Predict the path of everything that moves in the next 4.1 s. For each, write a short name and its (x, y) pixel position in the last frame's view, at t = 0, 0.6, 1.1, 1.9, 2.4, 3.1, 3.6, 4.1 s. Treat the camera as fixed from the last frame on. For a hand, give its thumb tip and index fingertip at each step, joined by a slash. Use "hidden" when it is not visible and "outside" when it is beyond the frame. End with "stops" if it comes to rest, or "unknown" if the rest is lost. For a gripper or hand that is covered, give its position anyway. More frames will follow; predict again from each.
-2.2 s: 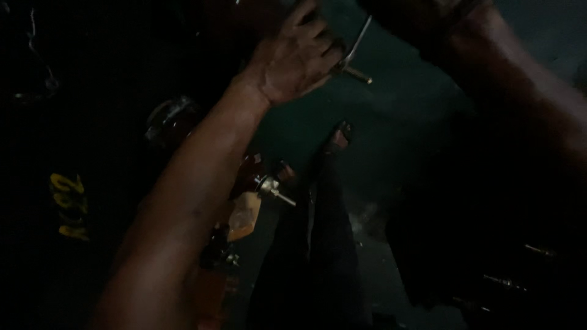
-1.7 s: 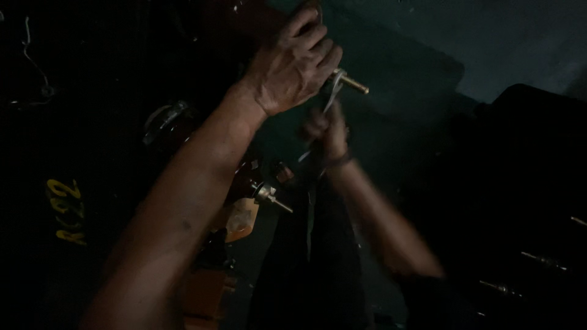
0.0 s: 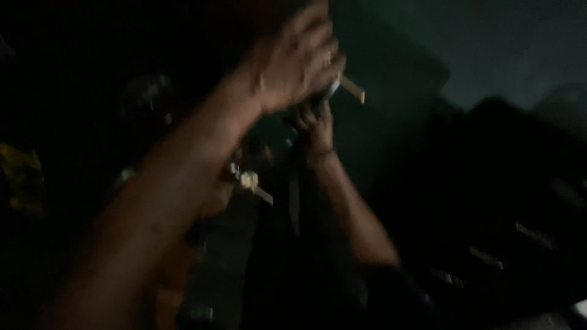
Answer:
steel open-ended wrench: (312, 112) (430, 33) (386, 17) (370, 95) (381, 37) (400, 26) (375, 209) (299, 248)
left hand: (333, 73)/(347, 56) (329, 61)/(327, 59) (322, 60)/(323, 55) (315, 72)/(337, 49) (327, 76)/(351, 54) (327, 68)/(346, 46) (326, 241)/(320, 187) (287, 272)/(289, 271)
right hand: (315, 97)/(311, 86) (384, 41)/(412, 50) (355, 42)/(389, 38) (361, 79)/(361, 94) (379, 39)/(404, 40) (379, 41)/(396, 31) (350, 211)/(369, 211) (283, 245)/(301, 228)

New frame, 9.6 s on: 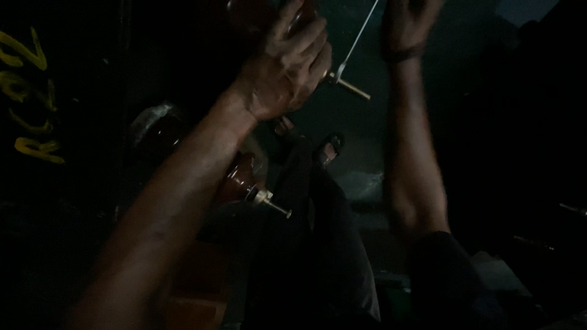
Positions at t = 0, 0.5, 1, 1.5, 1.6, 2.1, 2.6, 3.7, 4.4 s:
steel open-ended wrench: (360, 33) (344, 67) (370, 54) (395, 42) (373, 27) (350, 93) (426, 62) (335, 150) (405, 13)
left hand: (322, 70)/(324, 46) (321, 70)/(326, 52) (324, 67)/(321, 44) (320, 65)/(322, 44) (319, 63)/(323, 43) (324, 65)/(323, 43) (320, 67)/(335, 57) (330, 76)/(337, 65) (329, 76)/(323, 67)
right hand: (390, 19)/outside (363, 103)/(380, 49) unknown

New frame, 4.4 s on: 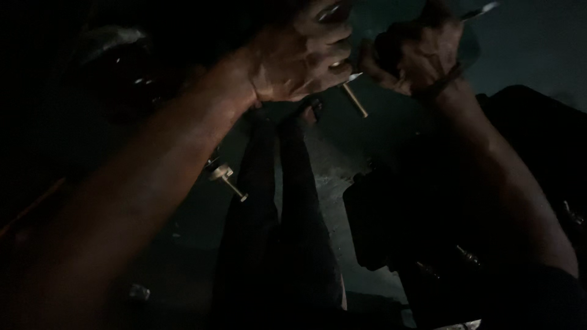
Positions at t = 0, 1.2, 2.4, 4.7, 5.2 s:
steel open-ended wrench: (422, 41) (300, 215) (308, 158) (298, 148) (330, 167)
left hand: (339, 71)/(336, 59) (280, 238)/(284, 228) (244, 167)/(257, 169) (255, 179)/(269, 163) (248, 192)/(251, 176)
right hand: (387, 35)/(404, 52) (297, 215)/(313, 200) (342, 158)/(360, 146) (322, 127)/(335, 120) (304, 151)/(321, 151)

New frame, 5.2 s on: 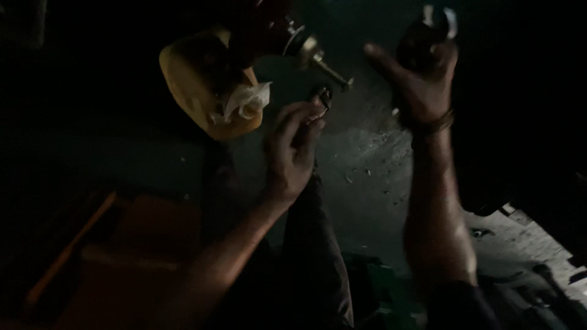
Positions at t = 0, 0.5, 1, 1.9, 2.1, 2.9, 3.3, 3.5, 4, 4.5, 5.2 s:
steel open-ended wrench: (422, 62) hidden hidden (337, 8) (339, 5) (349, 113) (348, 116) (351, 116) (345, 115) (340, 114) (344, 123)
small brass hex nut: (348, 84) (333, 85) (323, 86) (325, 85) (322, 83) (308, 73) stops
small brass hex nut: hidden hidden hidden hidden hidden hidden (275, 84) (278, 84) (290, 76) (317, 89) (334, 92)
left hand: (330, 111)/(327, 89) (350, 79)/(343, 72) (309, 113)/(309, 95) (311, 107)/(308, 84) (311, 92)/(321, 75) (308, 96)/(315, 64) (313, 96)/(316, 59) (315, 93)/(320, 70) (317, 99)/(318, 85) (306, 82)/(310, 61) (312, 90)/(321, 75)
right hand: (383, 51)/(404, 48) (327, 31)/(336, 14) (318, 25)/(319, 15) (321, 41)/(320, 21) (322, 47)/(320, 15) (335, 87)/(332, 102) (334, 92)/(333, 106) (336, 89)/(337, 106) (333, 88)/(328, 93) (323, 108)/(332, 88) (332, 106)/(338, 97)

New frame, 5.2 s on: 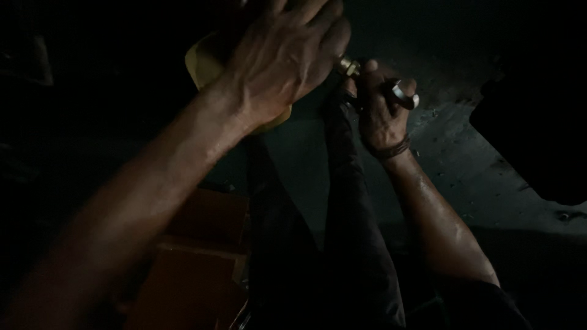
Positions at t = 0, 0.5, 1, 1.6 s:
steel open-ended wrench: (381, 99) (492, 108) (518, 126) (474, 80)
small brass hex nut: (354, 69) (391, 54) stops
left hand: (336, 66)/(345, 47) outside/(350, 14) (274, 94)/(276, 91) (259, 52)/(291, 105)
right hand: (365, 81)/(371, 69) (493, 91)/(520, 69) (575, 61)/outside (489, 52)/(516, 11)

